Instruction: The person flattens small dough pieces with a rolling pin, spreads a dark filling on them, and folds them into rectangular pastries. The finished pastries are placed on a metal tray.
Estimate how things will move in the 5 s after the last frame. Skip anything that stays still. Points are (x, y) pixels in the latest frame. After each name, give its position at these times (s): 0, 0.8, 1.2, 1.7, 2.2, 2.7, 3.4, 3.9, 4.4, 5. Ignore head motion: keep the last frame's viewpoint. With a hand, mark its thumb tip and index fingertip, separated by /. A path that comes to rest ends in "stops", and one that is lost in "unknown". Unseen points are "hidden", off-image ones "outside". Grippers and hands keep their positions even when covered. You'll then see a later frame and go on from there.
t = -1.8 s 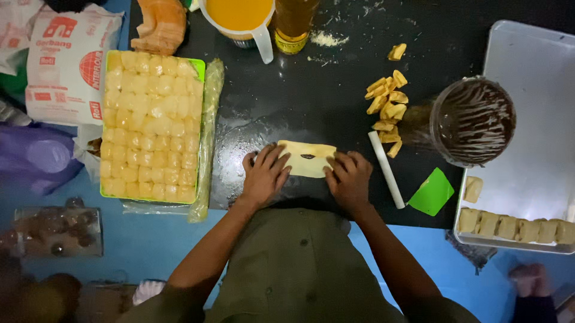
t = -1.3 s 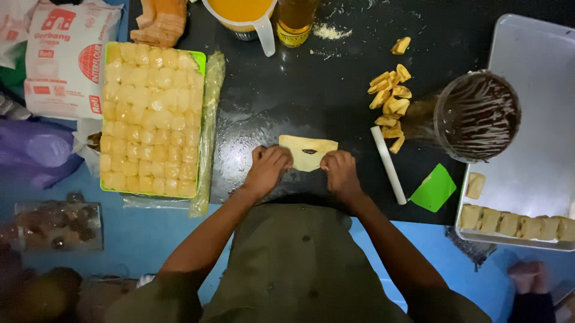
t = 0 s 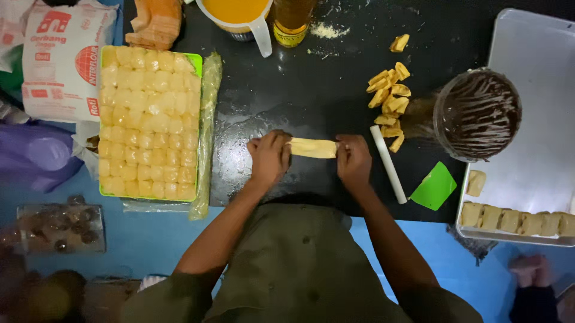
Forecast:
folded dough pastry: (314, 148) (310, 148) (309, 148) (311, 148) (310, 148) (308, 148) (309, 155) (322, 137) (380, 179) (507, 190)
left hand: (291, 145)/(291, 140) (299, 169)/(289, 138) (283, 144)/(280, 140) (286, 144)/(289, 142) (304, 150)/(309, 142) (300, 147)/(300, 135) (303, 160)/(305, 151) (313, 137)/(315, 134) (378, 181)/(372, 157) (343, 174)/(340, 168)
right hand: (339, 143)/(338, 147) (310, 175)/(331, 143) (333, 150)/(335, 147) (333, 147)/(334, 144) (320, 151)/(313, 142) (321, 140)/(325, 131) (312, 163)/(312, 150) (337, 157)/(348, 145) (382, 188)/(392, 165) (510, 192)/(513, 187)

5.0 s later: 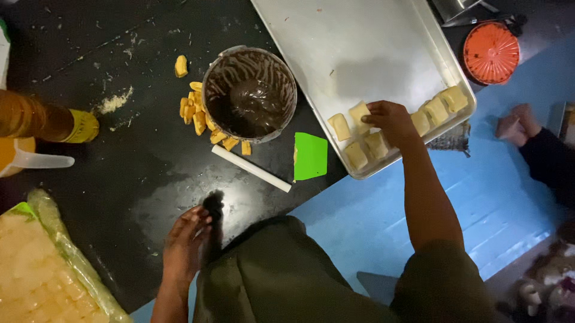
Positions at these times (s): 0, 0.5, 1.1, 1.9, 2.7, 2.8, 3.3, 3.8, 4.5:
pale dough piece: (7, 223) (7, 223) (7, 223) (7, 223) (23, 210) (2, 222) (7, 222) (6, 220) (67, 217)
left hand: (196, 217)/(199, 209) (192, 219)/(197, 209) (180, 227)/(184, 219) (22, 287)/(25, 280) outside outside outside outside outside
right hand: (363, 118)/(367, 110) (367, 112)/(372, 103) (355, 119)/(357, 111) (253, 176)/(262, 173) (30, 203)/(55, 190) (18, 211)/(29, 206) (31, 216)/(36, 211) (21, 217)/(20, 205) (90, 213)/(80, 187)

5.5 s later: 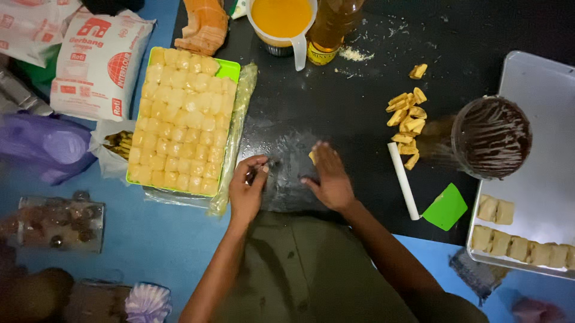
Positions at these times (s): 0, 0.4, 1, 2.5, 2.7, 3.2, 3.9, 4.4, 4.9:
pale dough piece: (314, 157) (316, 159) (319, 161) (325, 157) (323, 157) (321, 162) (324, 163) (334, 161) (334, 166)
white rolling pin: (403, 181) (403, 181) (403, 181) (317, 175) (317, 178) (352, 155) (363, 156) stops
left hand: (266, 170)/(264, 162) (277, 164)/(274, 156) (318, 162)/(312, 150) (324, 189)/(327, 151) (319, 195)/(322, 157) (346, 124)/(353, 102) (329, 157)/(332, 150) (331, 151)/(331, 143) (336, 156)/(340, 146)
right hand: (302, 180)/(314, 149) (298, 187)/(307, 153) (382, 176)/(397, 161) (323, 192)/(327, 174) (325, 196)/(328, 180) (355, 173)/(364, 165) (361, 171)/(368, 164) stops

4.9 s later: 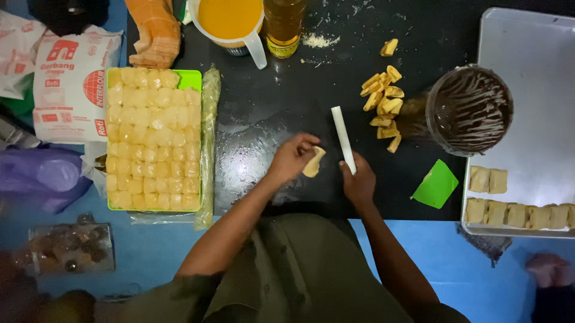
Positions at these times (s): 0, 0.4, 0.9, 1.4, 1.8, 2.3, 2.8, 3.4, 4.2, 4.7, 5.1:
pale dough piece: (314, 161) (304, 152) stops
white rolling pin: (344, 144) (343, 144) (342, 144) (311, 159) (316, 142) (307, 163) (317, 154) (309, 162) (297, 165) (273, 166) (288, 164)
left hand: (313, 151)/(316, 140) (298, 148)/(299, 137) (291, 150)/(292, 137) (296, 174)/(298, 143) (310, 129)/(297, 103) (303, 163)/(297, 134) (306, 163)/(311, 134) (323, 179)/(339, 156) (310, 182)/(325, 155) (276, 185)/(291, 159) (301, 182)/(315, 154)
right hand: (341, 161)/(349, 153) (341, 161)/(348, 152) (343, 162)/(349, 153) (329, 168)/(329, 157) (327, 148)/(326, 129) (325, 169)/(324, 155) (332, 172)/(334, 158) (307, 187)/(322, 174) (289, 193)/(303, 181) (271, 197)/(286, 180) (292, 196)/(306, 178)

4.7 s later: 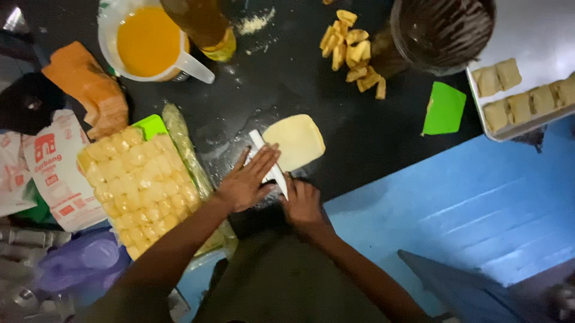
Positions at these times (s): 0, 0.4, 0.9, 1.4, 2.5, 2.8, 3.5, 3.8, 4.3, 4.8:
white rolling pin: (270, 165) (285, 155) (325, 131) (277, 159) (283, 117) (280, 113) (360, 110) stops
chocolate-coated spoon: hidden hidden hidden hidden hidden hidden hidden hidden outside (417, 25)
left hand: (277, 187)/(279, 154) (300, 172)/(301, 138) (390, 121)/(402, 92) (298, 165)/(296, 133) (251, 90)/(225, 74) (245, 130)/(222, 117) (258, 187)/(242, 176) (258, 183)/(247, 172) (238, 197)/(231, 188) (231, 202)/(225, 192)
right hand: (281, 197)/(287, 174) (299, 188)/(304, 165) (330, 165)/(342, 149) (284, 194)/(292, 172) (287, 87)/(294, 60) (299, 116)/(291, 100) (370, 106)/(380, 90) (432, 21)/(445, 27) (434, 14)/(440, 12) (421, 20)/(421, 20)

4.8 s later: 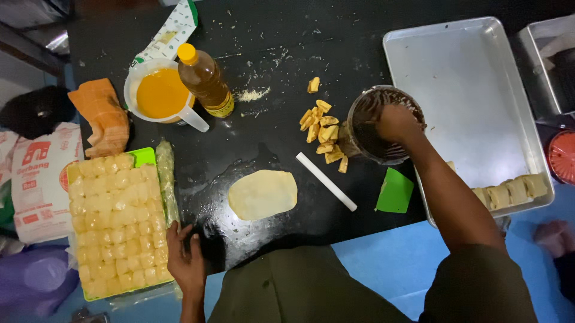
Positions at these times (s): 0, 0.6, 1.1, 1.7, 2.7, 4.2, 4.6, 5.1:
chocolate-coated spoon: (376, 124) (396, 122) (279, 189) (287, 183) (378, 143) hidden hidden hidden
yellow banana piece: hidden hidden hidden hidden hidden (268, 187) (258, 195) (262, 194)
left hand: (193, 237)/(190, 227) (194, 231)/(194, 222) (199, 236)/(196, 225) (194, 237)/(190, 228) (198, 230)/(199, 221) (206, 229)/(206, 221) (206, 226)/(207, 217) (239, 189)/(238, 183)
right hand: (378, 121)/(379, 121) (404, 121)/(398, 120) (293, 190)/(287, 187) (296, 191)/(290, 184) (380, 148)/(382, 137) (265, 188)/(267, 178) (259, 192)/(256, 189) (266, 174)/(269, 174)

